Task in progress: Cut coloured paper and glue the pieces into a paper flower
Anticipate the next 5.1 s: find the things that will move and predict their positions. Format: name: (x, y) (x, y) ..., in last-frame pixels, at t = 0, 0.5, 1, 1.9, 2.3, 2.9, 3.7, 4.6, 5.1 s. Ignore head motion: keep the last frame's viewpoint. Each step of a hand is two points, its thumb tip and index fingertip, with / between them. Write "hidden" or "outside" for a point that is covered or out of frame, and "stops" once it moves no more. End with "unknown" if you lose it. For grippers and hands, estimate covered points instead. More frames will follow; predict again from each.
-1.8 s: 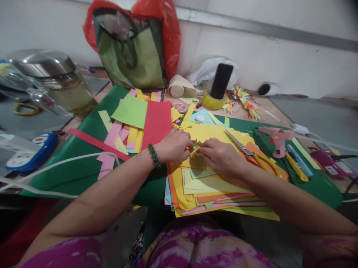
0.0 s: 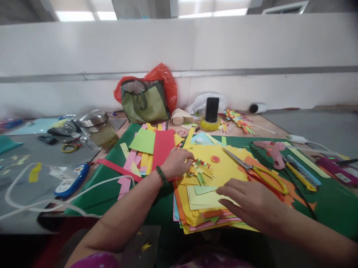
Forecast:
light green paper sheet: (143, 141) (143, 141) (143, 141) (143, 141) (143, 141) (147, 140) (136, 142) (141, 139) (141, 139)
left hand: (191, 159)/(193, 161) (196, 153)/(190, 155) (194, 164)/(189, 165) (189, 149)/(187, 149) (185, 146)/(183, 147) (151, 141)/(148, 145) (160, 143)/(156, 135) (172, 145)/(170, 146) (160, 155)/(161, 145)
right hand: (223, 195)/(218, 195) (264, 197)/(256, 194) (238, 200)/(233, 196) (229, 211)/(225, 205) stops

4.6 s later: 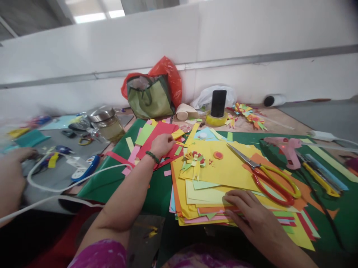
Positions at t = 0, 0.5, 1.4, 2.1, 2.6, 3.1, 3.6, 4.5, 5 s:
small yellow paper rectangle: (177, 134) (177, 134) (177, 134) (177, 134) (179, 134) (201, 137) (239, 191) (228, 185) (228, 182)
left hand: (173, 139)/(172, 141) (162, 149)/(163, 139) (179, 145)/(171, 147) (176, 147)/(174, 146) (175, 138)/(176, 138) (190, 147)/(192, 150) (231, 192)/(226, 195) (221, 186)/(216, 189) (221, 179)/(214, 184)
right hand: (228, 207)/(222, 201) (228, 207)/(223, 201) (229, 207)/(223, 201) (228, 206)/(223, 201) (228, 206)/(223, 201) (229, 205)/(224, 200) (251, 197)/(240, 195) (238, 186)/(234, 188) (241, 182)/(238, 185)

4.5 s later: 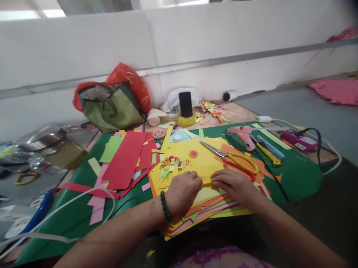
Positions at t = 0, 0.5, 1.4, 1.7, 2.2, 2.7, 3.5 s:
small yellow paper rectangle: (206, 181) (207, 178) (207, 176) (207, 177) (208, 177) (208, 171) (208, 172)
left hand: (201, 184)/(197, 188) (200, 178)/(194, 184) (199, 177)/(194, 183) (199, 176)/(194, 183) (199, 176)/(195, 183) (202, 185)/(201, 188) (202, 198)/(203, 197)
right hand: (214, 180)/(211, 183) (216, 175)/(214, 179) (216, 175)/(217, 179) (216, 177)/(219, 180) (216, 176)/(218, 181) (215, 185)/(212, 187) (233, 189)/(222, 188)

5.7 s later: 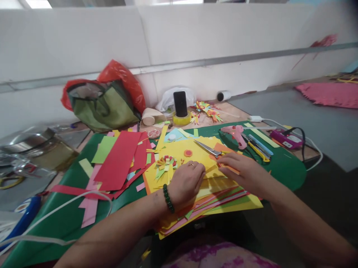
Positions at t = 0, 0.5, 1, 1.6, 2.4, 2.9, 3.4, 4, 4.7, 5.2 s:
small yellow paper rectangle: (210, 170) hidden hidden hidden hidden (129, 152) stops
short light green paper strip: (196, 132) (196, 132) hidden hidden hidden hidden hidden (191, 129) (193, 164) (197, 166)
left hand: (203, 172)/(201, 176) (133, 135)/(136, 134) (143, 145)/(137, 145) (141, 135)/(143, 136) (143, 131)/(146, 131) (148, 133)/(150, 134) (155, 136)/(155, 141) (164, 137)/(165, 142) (194, 168)/(187, 169) (198, 167)/(195, 168)
right hand: (222, 165)/(218, 163) (199, 142)/(199, 143) (165, 123)/(168, 122) (160, 120)/(161, 118) (159, 123)/(159, 123) (187, 132)/(190, 130) (190, 136)/(193, 133) (189, 133)/(189, 133) (193, 163)/(196, 164) (198, 165)/(199, 166)

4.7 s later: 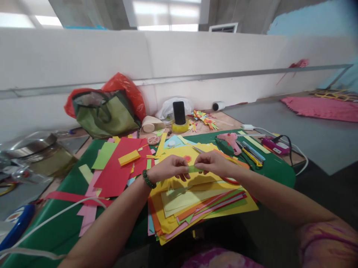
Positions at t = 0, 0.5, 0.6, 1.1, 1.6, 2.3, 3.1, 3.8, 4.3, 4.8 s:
short light green paper strip: (192, 169) (197, 170) (195, 166) (187, 154) (186, 165) (190, 164) (192, 167) (193, 169) (196, 169) (198, 164)
left hand: (194, 172)/(188, 173) (198, 171)/(195, 172) (195, 165)/(193, 166) (186, 155)/(188, 154) (193, 158)/(189, 171) (196, 169)/(190, 172) (198, 170)/(192, 174) (198, 172)/(193, 177) (197, 172)/(194, 176) (196, 170)/(195, 159)
right hand: (194, 168)/(196, 169) (198, 169)/(199, 170) (198, 164)/(198, 166) (190, 153)/(189, 152) (192, 161)/(190, 160) (191, 162)/(192, 164) (192, 167)/(193, 166) (193, 169)/(194, 168) (196, 170)/(197, 167) (205, 162)/(206, 160)

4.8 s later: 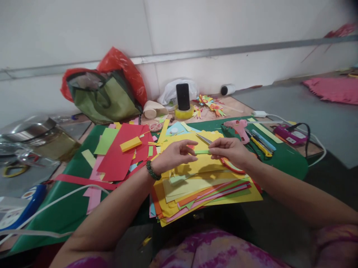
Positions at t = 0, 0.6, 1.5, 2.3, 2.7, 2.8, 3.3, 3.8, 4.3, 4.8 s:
short light green paper strip: (201, 152) (199, 154) (200, 158) (201, 157) (200, 156) (204, 154) (201, 156) (204, 155) (200, 158) (199, 159)
left hand: (198, 158)/(198, 147) (201, 154)/(197, 151) (198, 160)/(196, 160) (203, 159)/(194, 159) (207, 164)/(201, 164) (206, 163)/(200, 164) (202, 161)/(199, 163) (204, 161)/(198, 164) (207, 161)/(200, 166) (206, 166)/(198, 168)
right hand: (208, 151)/(209, 149) (201, 159)/(203, 160) (202, 159)/(205, 158) (203, 160)/(205, 159) (200, 158)/(204, 157) (200, 158)/(203, 152) (199, 157)/(205, 156) (197, 157)/(203, 156) (197, 157)/(203, 155) (198, 157)/(204, 152)

